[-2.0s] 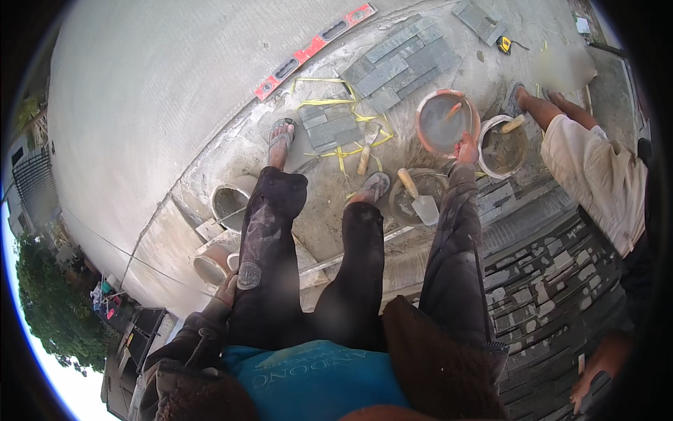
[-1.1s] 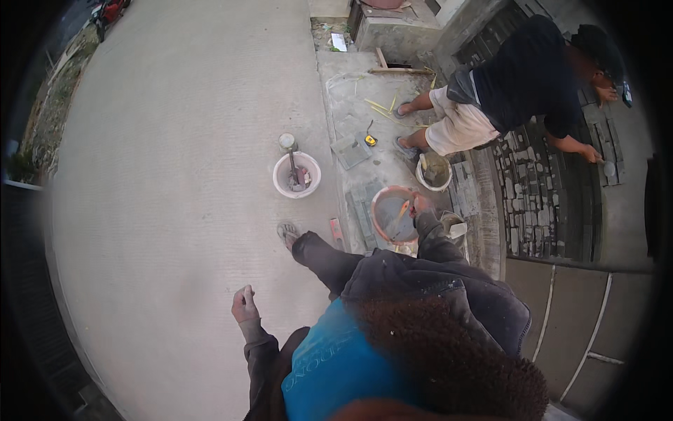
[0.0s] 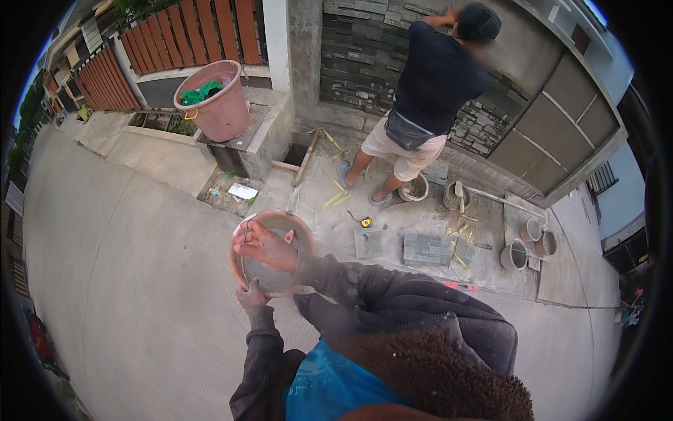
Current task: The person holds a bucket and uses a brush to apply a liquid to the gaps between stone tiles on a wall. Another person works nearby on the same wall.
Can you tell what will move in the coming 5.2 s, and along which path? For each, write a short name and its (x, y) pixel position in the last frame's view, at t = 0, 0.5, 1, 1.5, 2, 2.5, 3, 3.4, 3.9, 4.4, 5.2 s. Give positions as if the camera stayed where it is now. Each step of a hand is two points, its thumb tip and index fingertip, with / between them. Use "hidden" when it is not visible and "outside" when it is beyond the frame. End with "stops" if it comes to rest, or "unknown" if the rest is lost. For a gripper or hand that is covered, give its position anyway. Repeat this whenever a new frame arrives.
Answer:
small orange plastic bucket: (272, 253) (241, 194) (251, 134) (281, 107) (287, 91) (299, 81) (313, 73) (314, 73) (314, 79) stops
paintbrush with orange-tipped handle: (287, 239) (252, 186) (249, 123) (276, 82) (291, 65) (301, 58) (322, 59) (322, 55) (320, 63) outside (325, 43)
left hand: (256, 279)/(249, 280) (223, 214)/(216, 206) (231, 145)/(228, 144) (260, 116)/(259, 113) (268, 98)/(269, 95) (281, 85)/(281, 83) (299, 79)/(297, 78) (300, 80)/(299, 79) (298, 86)/(298, 85) (295, 88)/(293, 87) (298, 84)/(297, 83)
right hand: (237, 248)/(238, 233) (235, 202)/(241, 190) (245, 130)/(247, 122) (272, 88)/(272, 83) (287, 65)/(289, 61) (299, 60)/(299, 57) (319, 59)/(319, 58) (320, 56)/(320, 55) (320, 64)/(320, 63) outside (323, 45)/(322, 42)

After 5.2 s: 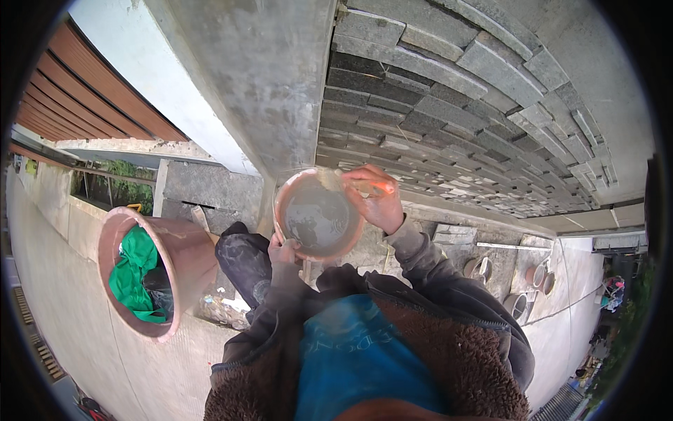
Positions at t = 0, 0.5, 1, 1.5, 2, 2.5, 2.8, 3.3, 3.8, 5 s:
small orange plastic bucket: (319, 215) (325, 206) (323, 204) (319, 211) (321, 207) (329, 199) (324, 199) (319, 208) (318, 211) (329, 200)
paintbrush with orange-tipped handle: (354, 183) (350, 208) (404, 118) (394, 35) (384, 98) (340, 208) (353, 199) (362, 68) (406, 35) (339, 214)
left hand: (294, 243)/(290, 231) (299, 232)/(295, 223) (299, 237)/(294, 225) (295, 241)/(290, 231) (296, 237)/(291, 227) (303, 229)/(299, 218) (301, 229)/(297, 217) (294, 236)/(290, 229) (294, 237)/(289, 228) (300, 226)/(296, 211)
right hand: (349, 188)/(347, 176) (344, 211)/(342, 203) (404, 125)/(410, 115) (390, 30)/(394, 26) (366, 97)/(368, 90) (334, 210)/(333, 206) (350, 201)/(349, 195) (347, 65)/(354, 55) (388, 34)/(393, 29) (335, 219)/(333, 214)

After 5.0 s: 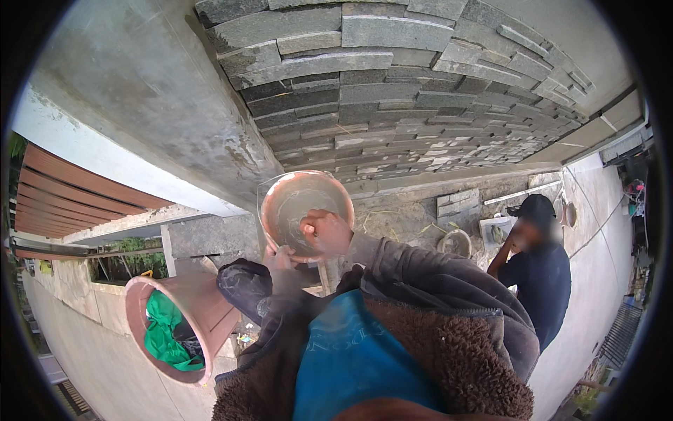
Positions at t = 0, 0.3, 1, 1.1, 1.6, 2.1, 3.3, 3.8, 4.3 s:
paintbrush with orange-tipped handle: (310, 227) (355, 145) (353, 63) (364, 67) (335, 216) (327, 210) (391, 83) (183, 39) outside
left hand: (289, 248)/(281, 236) (286, 252)/(277, 240) (280, 260)/(274, 251) (283, 257)/(276, 247) (293, 257)/(288, 252) (297, 251)/(292, 244) (289, 260)/(280, 247) (289, 252)/(282, 240) (297, 246)/(291, 236)
right hand: (308, 232)/(305, 228) (357, 145)/(362, 135) (328, 58)/(338, 59) (345, 65)/(351, 64) (331, 217)/(336, 207) (317, 214)/(326, 211) (374, 85)/(384, 75) (191, 36)/(185, 29) outside

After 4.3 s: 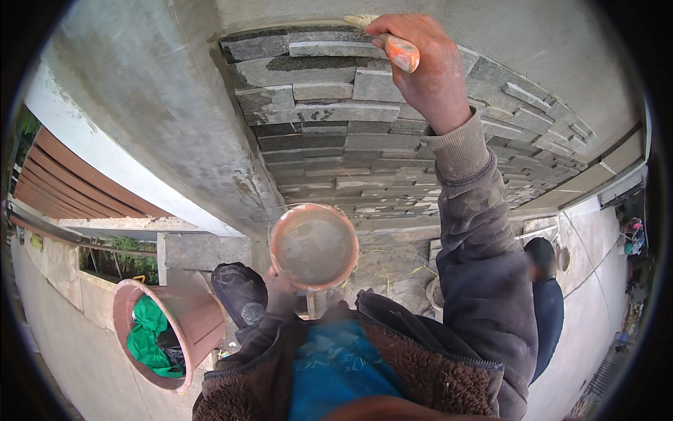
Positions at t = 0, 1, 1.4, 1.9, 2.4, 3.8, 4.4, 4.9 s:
small orange plastic bucket: (313, 247) (337, 239) (325, 238) (315, 239) (319, 242) (329, 236) (310, 237) (307, 243)
paintbrush with orange-tipped handle: (383, 39) (340, 249) (337, 259) (296, 78) (360, 21) (346, 251) (318, 165) (259, 82)
left hand: (290, 274)/(284, 264) (310, 263)/(305, 254) (302, 262)/(297, 254) (293, 268)/(288, 254) (295, 270)/(289, 256) (308, 260)/(303, 253) (292, 267)/(286, 259) (290, 272)/(284, 264)
right hand: (384, 45)/(372, 32) (336, 254)/(339, 245) (333, 259)/(330, 253) (273, 75)/(275, 60) (360, 35)/(359, 27) (337, 250)/(336, 245) (306, 167)/(308, 159) (246, 83)/(243, 78)

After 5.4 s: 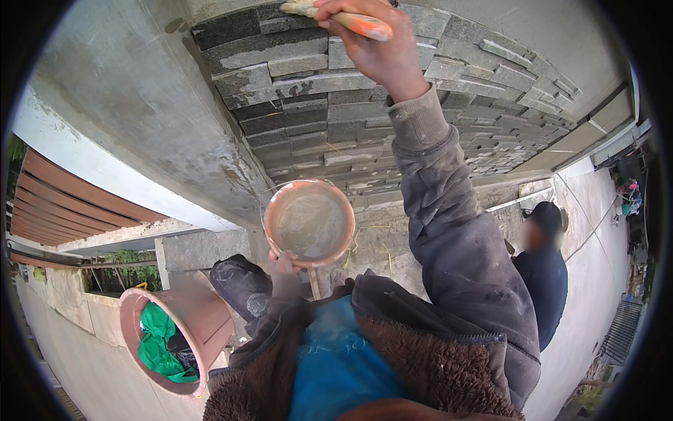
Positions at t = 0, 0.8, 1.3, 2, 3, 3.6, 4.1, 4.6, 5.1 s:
small orange plastic bucket: (309, 223) (307, 223) (305, 224) (306, 225) (322, 217) (310, 220) stops
paintbrush with orange-tipped handle: (334, 16) (412, 26) (274, 55) (472, 57) (326, 214) (334, 139) (314, 82) (418, 61) (411, 77)
left hand: (291, 256)/(283, 243) (288, 255)/(280, 243) (286, 256)/(278, 243) (285, 257)/(275, 238) (300, 245)/(295, 237) (290, 251)/(282, 241) (289, 256)/(281, 247) stops
right hand: (373, 23)/(371, 12) (400, 26)/(400, 19) (264, 67)/(258, 58) (453, 43)/(463, 40) (323, 223)/(321, 214) (329, 152)/(324, 142) (317, 90)/(308, 84) (375, 70)/(371, 59) (399, 76)/(399, 66)

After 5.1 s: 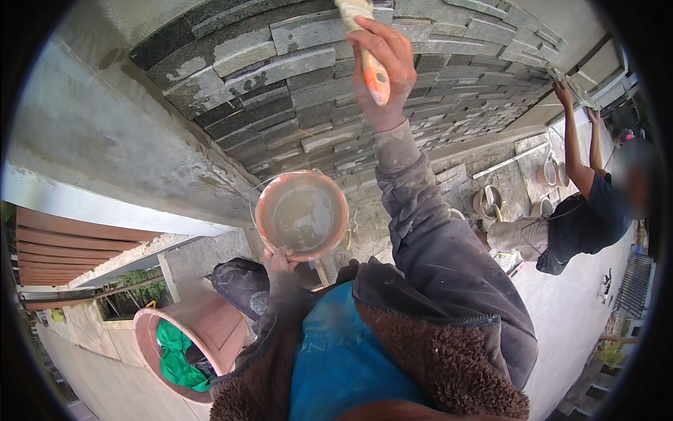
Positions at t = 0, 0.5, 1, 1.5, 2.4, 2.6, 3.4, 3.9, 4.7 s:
small orange plastic bucket: (301, 216) (297, 218) (299, 218) (302, 210) (288, 219) (290, 220) (291, 224) (289, 222) (286, 223)
paintbrush with orange-tipped handle: (366, 45) (407, 28) (355, 15) (306, 207) (297, 62) (217, 103) (214, 144) (293, 90) (362, 72)
left hand: (286, 251)/(276, 237) (284, 255)/(273, 239) (285, 253)/(277, 242) (289, 244)/(281, 236) (278, 252)/(271, 248) (279, 254)/(272, 249) (283, 257)/(275, 251) (278, 256)/(270, 249) (274, 262)/(266, 248)
right hand: (353, 47)/(349, 36) (400, 20)/(405, 17) (331, 6)/(338, 1) (307, 214)/(304, 206) (263, 70)/(256, 65) (214, 102)/(201, 102) (215, 149)/(207, 149) (282, 97)/(280, 91) (353, 70)/(359, 66)

